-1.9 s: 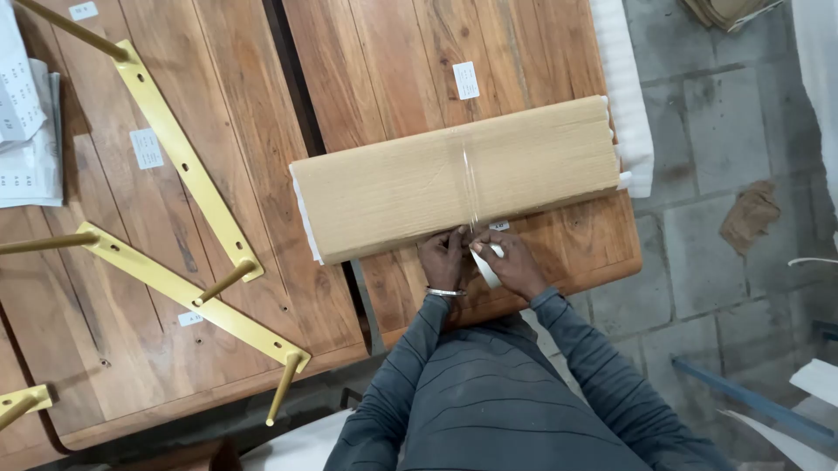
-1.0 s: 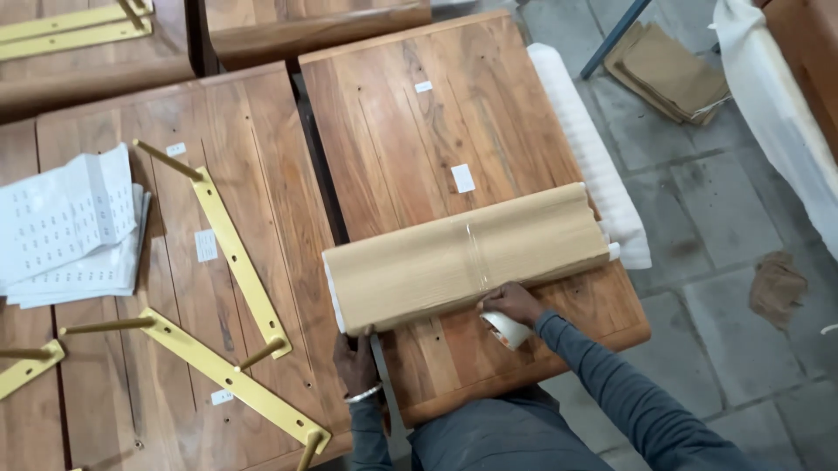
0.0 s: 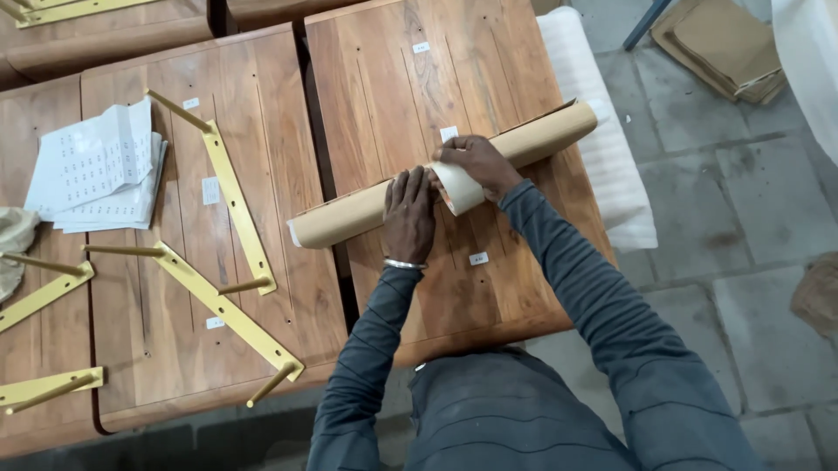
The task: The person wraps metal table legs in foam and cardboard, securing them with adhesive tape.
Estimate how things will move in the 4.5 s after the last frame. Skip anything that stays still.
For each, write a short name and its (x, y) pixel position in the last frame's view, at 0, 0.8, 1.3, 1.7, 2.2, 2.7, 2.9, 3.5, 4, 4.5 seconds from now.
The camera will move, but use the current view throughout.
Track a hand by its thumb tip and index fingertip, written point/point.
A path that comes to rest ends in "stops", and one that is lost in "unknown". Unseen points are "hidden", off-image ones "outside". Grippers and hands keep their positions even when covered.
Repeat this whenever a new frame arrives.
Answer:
long cardboard-wrapped package: (443, 177) (453, 180) (454, 166) (490, 157) (503, 207) (498, 229) (483, 214) (470, 188) (466, 187) (434, 178)
roll of clear adhesive tape: (457, 187) (462, 223) (468, 209) (470, 190) (474, 166) (469, 177) (463, 170) (451, 138) (479, 228) hidden
left hand: (427, 196)/(424, 171) (438, 190)/(433, 174) (472, 170)/(440, 153) (498, 181)/(461, 159) (500, 230)/(491, 211) (504, 251)/(500, 227) (491, 229)/(480, 210) (465, 208)/(446, 190) (455, 200)/(449, 176) (467, 192)/(465, 180)
right hand: (438, 157)/(435, 165) (457, 205)/(452, 201) (458, 230)/(459, 214) (460, 205)/(460, 196) (530, 230)/(521, 228) (449, 167)/(448, 158) (435, 151)/(434, 144) (425, 115)/(422, 114) (479, 212)/(474, 209) (460, 210)/(462, 190)

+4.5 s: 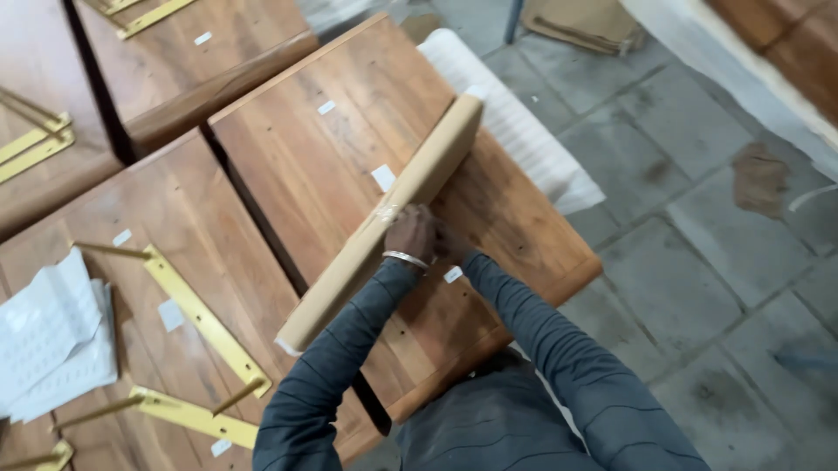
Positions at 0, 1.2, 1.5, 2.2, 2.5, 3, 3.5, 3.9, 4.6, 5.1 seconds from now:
long cardboard-wrapped package: (393, 216) (396, 212) (392, 213) (414, 229) (432, 243) (434, 255) (443, 245) (433, 254) stops
roll of clear adhesive tape: hidden (446, 257) (465, 207) (417, 162) (455, 184) (438, 143) (429, 152) stops
left hand: (428, 219)/(422, 209) (435, 214)/(433, 220) (433, 213)/(431, 220) (455, 263)/(448, 246) (388, 303)/(411, 282) (418, 320)/(427, 315) (343, 328)/(337, 332) (345, 331)/(331, 341) (362, 319)/(369, 325) (360, 322)/(340, 335)
right hand: (429, 238)/(424, 218) (438, 232)/(435, 223) (455, 211)/(458, 208) (402, 190)/(397, 186) (440, 211)/(436, 208) (441, 160)/(427, 152) (372, 250)/(342, 234) (339, 315)/(314, 318) (358, 320)/(321, 327) (356, 325)/(320, 327)

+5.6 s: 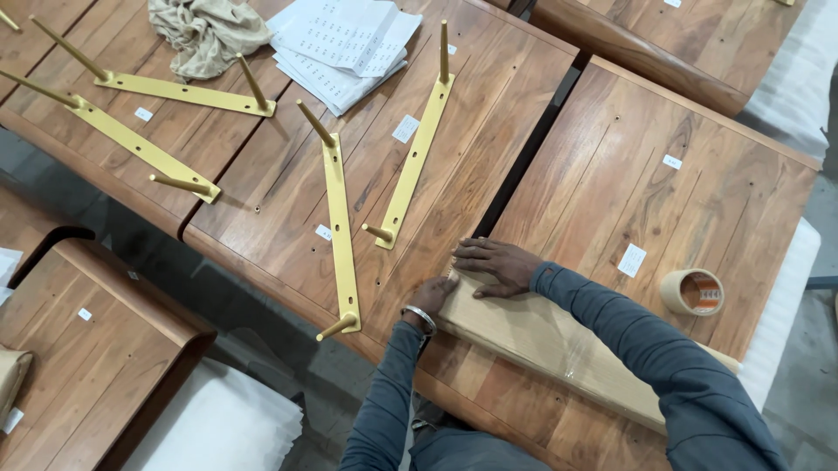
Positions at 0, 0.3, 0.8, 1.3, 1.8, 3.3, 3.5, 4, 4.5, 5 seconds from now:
long cardboard-wrapped package: (581, 340) (583, 339) (586, 342) (574, 344) (578, 339) (577, 343) (577, 352) (580, 355) (583, 362) (584, 369)
left hand: (457, 282)/(458, 285) (459, 278)/(452, 290) (489, 319)/(453, 285) (515, 330)/(457, 296) (513, 323)/(465, 298) (518, 322)/(483, 298) (518, 322)/(484, 298) (514, 324)/(478, 298) (511, 340)/(458, 320) (506, 334)/(475, 320)
right hand: (474, 297)/(455, 263) (477, 304)/(453, 271) (483, 310)/(462, 278) (487, 321)/(467, 280) (490, 318)/(477, 288) (476, 278)/(476, 249) (478, 281)/(485, 278) (482, 281)/(488, 281) stops

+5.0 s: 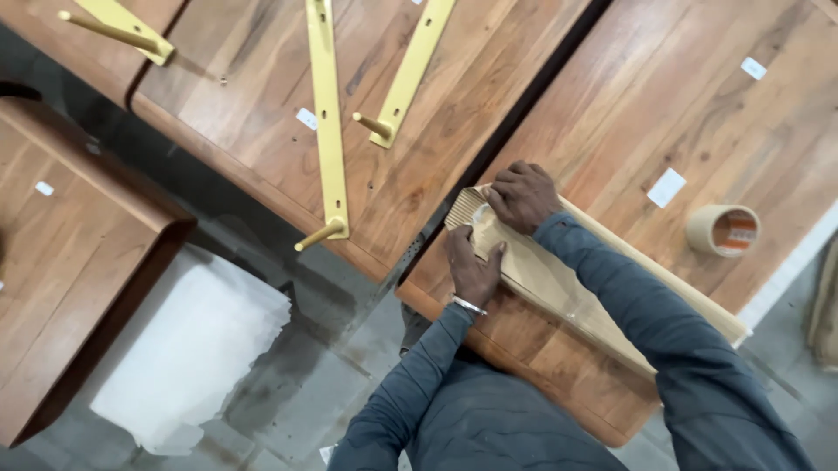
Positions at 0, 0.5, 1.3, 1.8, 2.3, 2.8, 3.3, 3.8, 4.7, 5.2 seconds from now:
long cardboard-wrapped package: (587, 288) (587, 281) (591, 282) (583, 278) (639, 271) (664, 230) (597, 232) (608, 198) (599, 207) (606, 197)
left hand: (510, 245)/(479, 227) (506, 233)/(486, 190) (506, 228)/(488, 195) (504, 215)/(497, 186) (500, 210)/(496, 192) (522, 254)/(510, 236) (625, 180)/(710, 72) (646, 135)/(696, 116) (582, 168)/(569, 71) (606, 185)/(667, 96)
right hand: (492, 193)/(496, 193) (488, 188)/(485, 179) (492, 195)/(493, 164) (679, 368)/(675, 373) (779, 366)/(779, 364) (799, 282)/outside (655, 270)/(835, 189) (718, 210)/(777, 136) (645, 203)/(668, 147) (708, 200)/(776, 153)

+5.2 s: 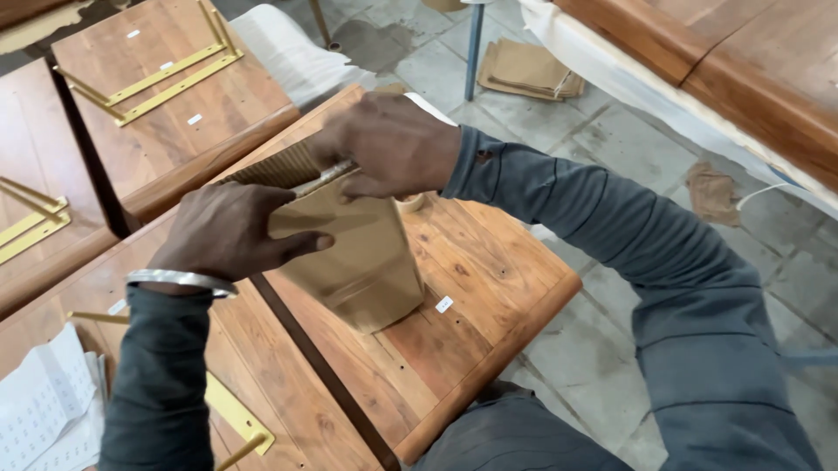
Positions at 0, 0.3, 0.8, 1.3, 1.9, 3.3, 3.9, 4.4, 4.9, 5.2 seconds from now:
long cardboard-wrapped package: (340, 242) (344, 246) (348, 239) (348, 230) (346, 233) (321, 265) (362, 270) (346, 263) (357, 270) (370, 261)
left hand: (328, 243)/(291, 200) (341, 220)/(302, 208) (309, 214)/(284, 191) (341, 163)/(312, 184) (283, 190)/(253, 168) (214, 258)/(182, 226) (315, 223)/(284, 221) (290, 234)/(264, 238) (303, 236)/(274, 238) (323, 242)/(259, 274)
right hand: (345, 190)/(321, 159) (356, 197)/(328, 182) (360, 228)/(356, 188) (354, 169)/(370, 70) (359, 148)/(371, 119) (318, 204)/(332, 152) (378, 189)/(417, 153) (363, 170)/(385, 160) (376, 185)/(381, 187) (390, 185)/(393, 183)

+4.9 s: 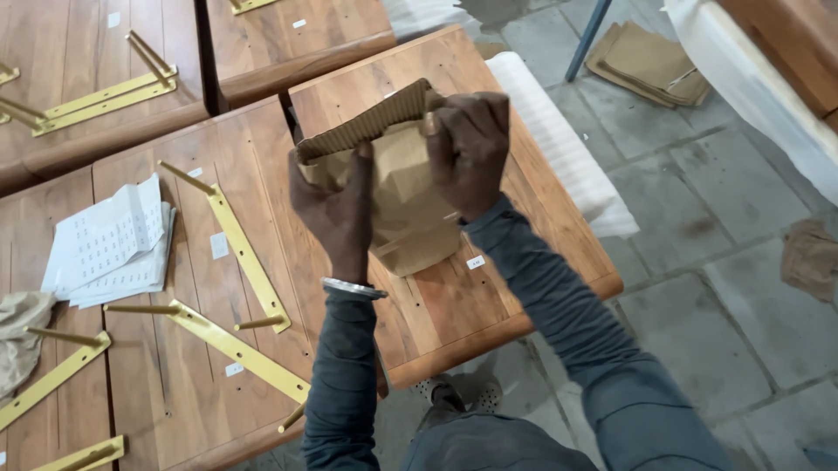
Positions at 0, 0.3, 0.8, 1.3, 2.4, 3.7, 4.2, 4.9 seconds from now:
long cardboard-wrapped package: (397, 187) (410, 181) (417, 177) (406, 161) (380, 169) (386, 168) (391, 167) (424, 151)
left hand: (358, 143)/(334, 139) (374, 154)/(314, 163) (365, 153)/(357, 152) (355, 109)/(310, 86) (314, 146)/(341, 122) (376, 162)/(356, 142) (374, 154)/(357, 139) (387, 156)/(378, 143)
right hand: (434, 112)/(438, 116) (446, 117)/(449, 117) (445, 114)/(445, 116) (449, 81)/(449, 92) (401, 120)/(404, 106) (398, 131)/(412, 116) (392, 133)/(395, 97) (484, 173)/(473, 160)

